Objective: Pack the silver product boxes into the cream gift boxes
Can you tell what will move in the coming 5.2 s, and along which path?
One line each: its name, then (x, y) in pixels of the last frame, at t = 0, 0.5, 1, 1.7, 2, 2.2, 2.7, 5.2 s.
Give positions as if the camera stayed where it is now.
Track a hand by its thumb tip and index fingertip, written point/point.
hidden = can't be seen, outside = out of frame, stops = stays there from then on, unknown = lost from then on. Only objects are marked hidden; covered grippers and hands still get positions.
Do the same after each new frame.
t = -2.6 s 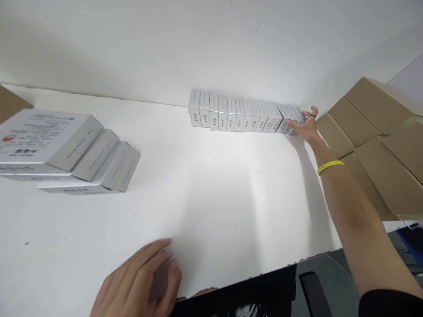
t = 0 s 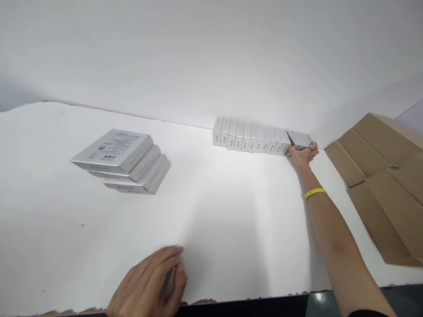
bunch of silver product boxes: (299, 144) (304, 161) (310, 186) (298, 193) (259, 138) (242, 168) stops
left hand: (176, 255)/(182, 260) (177, 255)/(182, 262) (179, 256)/(183, 264) (180, 257)/(183, 263) (178, 262)/(182, 267) (177, 263)/(182, 268) (176, 262)/(181, 267) (217, 272)/(201, 229)

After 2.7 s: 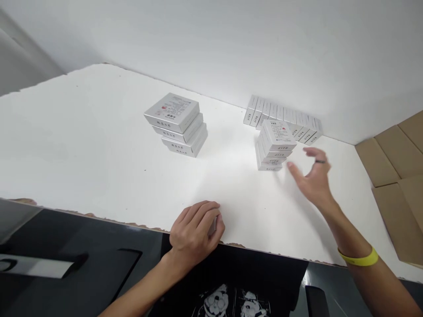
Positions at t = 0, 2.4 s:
left hand: (216, 211)/(220, 215) (245, 227)/(237, 190)
right hand: (289, 163)/(305, 149) (316, 243)/(332, 211)

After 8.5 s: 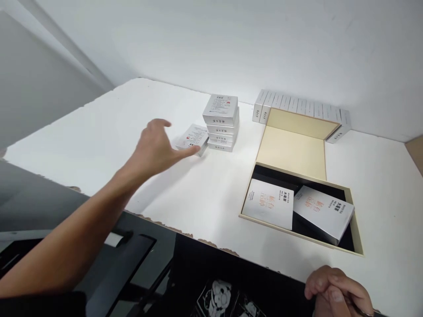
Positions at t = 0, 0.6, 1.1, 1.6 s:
silver product box: (192, 140) (182, 136) (343, 211) (319, 216)
left hand: (198, 151)/(173, 131) (195, 142)/(164, 124) (364, 242)/(357, 185) (335, 238)/(326, 213)

